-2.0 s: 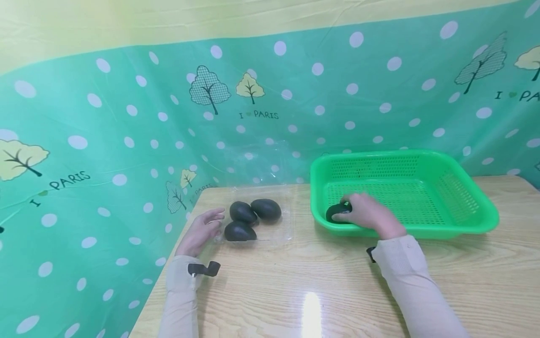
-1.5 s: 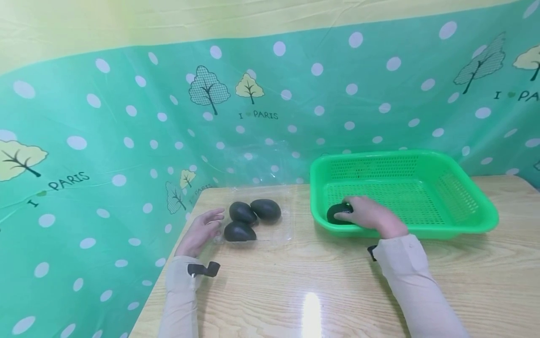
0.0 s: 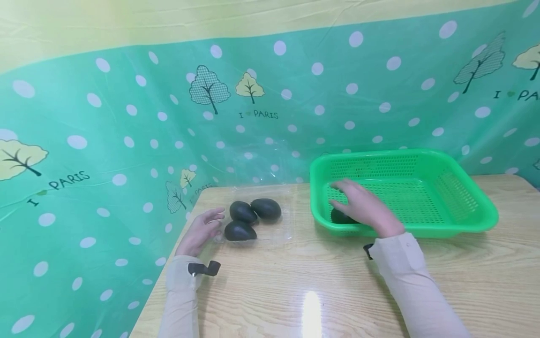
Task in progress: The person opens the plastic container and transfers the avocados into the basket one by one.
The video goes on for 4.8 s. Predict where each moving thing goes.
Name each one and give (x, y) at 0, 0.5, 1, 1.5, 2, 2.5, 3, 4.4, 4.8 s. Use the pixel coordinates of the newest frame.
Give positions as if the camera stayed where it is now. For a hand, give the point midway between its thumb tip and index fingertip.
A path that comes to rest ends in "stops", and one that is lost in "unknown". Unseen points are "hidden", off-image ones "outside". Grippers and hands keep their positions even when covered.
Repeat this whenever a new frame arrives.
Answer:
right hand: (329, 195) (321, 191) (312, 192) (301, 193) (292, 196) (286, 199) (275, 202) (259, 204) (256, 207)

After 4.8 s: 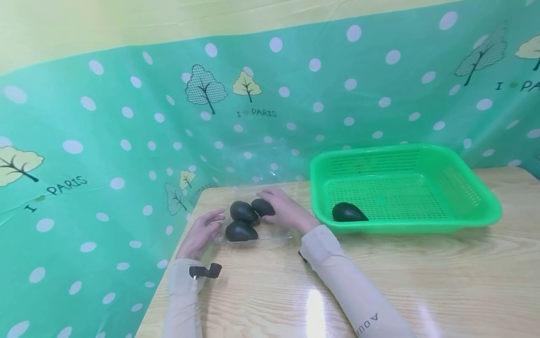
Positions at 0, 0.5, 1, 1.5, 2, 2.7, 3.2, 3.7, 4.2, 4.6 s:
dark avocado: (263, 208) (263, 209) (264, 212) (264, 211) (264, 206) (268, 201) (272, 198) (280, 194) (290, 190) (296, 187)
right hand: (256, 207) (257, 213) (258, 215) (257, 215) (258, 208) (261, 203) (266, 199) (273, 195) (283, 191) (290, 188)

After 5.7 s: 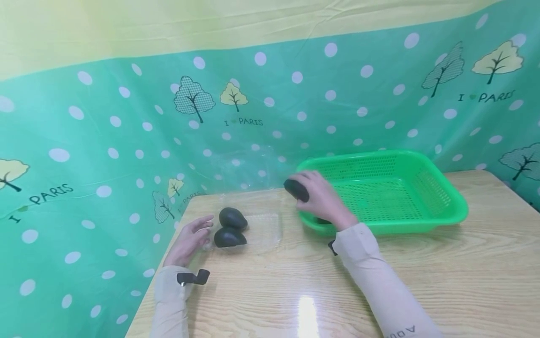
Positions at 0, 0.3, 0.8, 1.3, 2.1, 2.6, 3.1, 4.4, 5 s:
dark avocado: (297, 190) (301, 189) (306, 190) (310, 190) (317, 190) (317, 194) (318, 198) stops
right hand: (291, 191) (296, 191) (300, 191) (305, 190) (315, 192) (316, 194) (316, 197) (314, 194) (303, 189)

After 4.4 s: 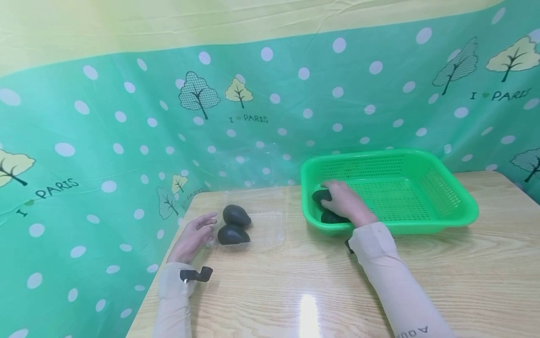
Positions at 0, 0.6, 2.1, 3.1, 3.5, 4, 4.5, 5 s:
right hand: (319, 193) (308, 188) (267, 206) (247, 221) (241, 227) (234, 230) (229, 230) (226, 232)

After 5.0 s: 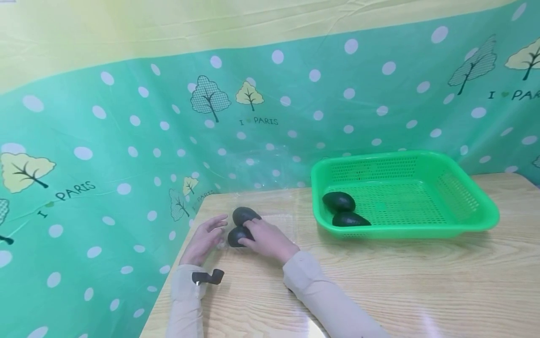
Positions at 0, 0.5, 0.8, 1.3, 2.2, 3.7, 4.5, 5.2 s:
dark avocado: (241, 237) (241, 237) (241, 238) (242, 237) (244, 233) (269, 220) (282, 210) (296, 202)
right hand: (237, 234) (236, 235) (237, 235) (237, 234) (237, 231) (260, 219) (276, 209) (290, 200)

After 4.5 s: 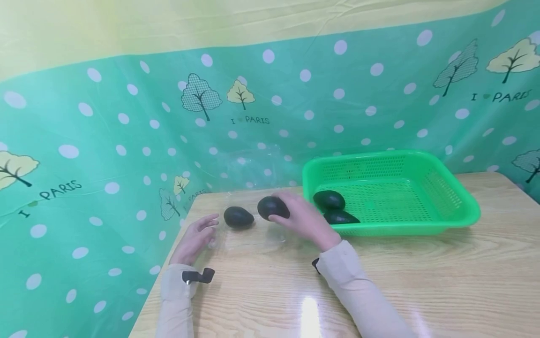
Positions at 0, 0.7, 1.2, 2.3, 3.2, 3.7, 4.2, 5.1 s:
dark avocado: (273, 208) (287, 201) (297, 198) (320, 192) (339, 191) (345, 191) (352, 193) (359, 201)
right hand: (267, 208) (281, 199) (288, 196) (315, 190) (335, 189) (342, 189) (348, 190) (354, 198)

